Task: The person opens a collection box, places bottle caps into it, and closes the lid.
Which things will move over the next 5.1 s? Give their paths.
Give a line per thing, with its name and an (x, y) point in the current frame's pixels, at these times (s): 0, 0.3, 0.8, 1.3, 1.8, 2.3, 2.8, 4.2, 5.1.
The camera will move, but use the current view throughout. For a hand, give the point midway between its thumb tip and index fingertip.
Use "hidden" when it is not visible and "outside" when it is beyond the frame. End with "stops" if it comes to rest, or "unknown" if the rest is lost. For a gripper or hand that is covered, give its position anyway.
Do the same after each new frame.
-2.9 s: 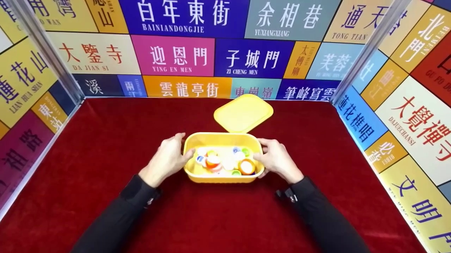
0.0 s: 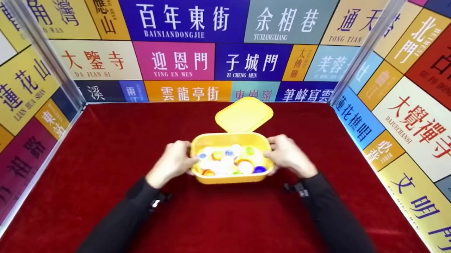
yellow plastic box with bottle caps: (232, 159) (217, 159) (220, 161) stops
yellow plastic lid: (244, 116) (244, 116) (244, 116) (244, 116) (244, 116) (243, 116) (242, 117) (260, 100) (237, 124)
left hand: (201, 152) (188, 151) (191, 154) (191, 153) (192, 153) (192, 153) (191, 153) (192, 153) (206, 138)
right hand: (264, 148) (251, 148) (254, 151) (254, 147) (266, 119) (268, 109) (264, 112) (280, 103) (266, 120)

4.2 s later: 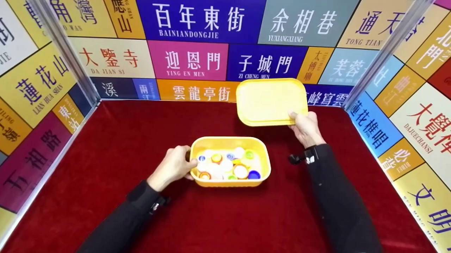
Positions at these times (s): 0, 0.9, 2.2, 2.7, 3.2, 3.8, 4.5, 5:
yellow plastic lid: (272, 102) (248, 125) (243, 147) (241, 140) (233, 146) (230, 157) (231, 159) (238, 157)
left hand: (202, 153) (216, 139) (215, 149) (199, 128) (201, 140) (199, 150) (201, 151) (209, 147)
right hand: (293, 106) (278, 123) (276, 138) (275, 131) (266, 140) (269, 154) (267, 157) (274, 156)

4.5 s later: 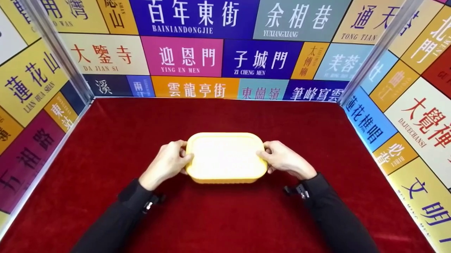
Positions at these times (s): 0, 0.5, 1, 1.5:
left hand: (196, 148) (204, 143) stops
right hand: (263, 153) (270, 152) (269, 141) (271, 139)

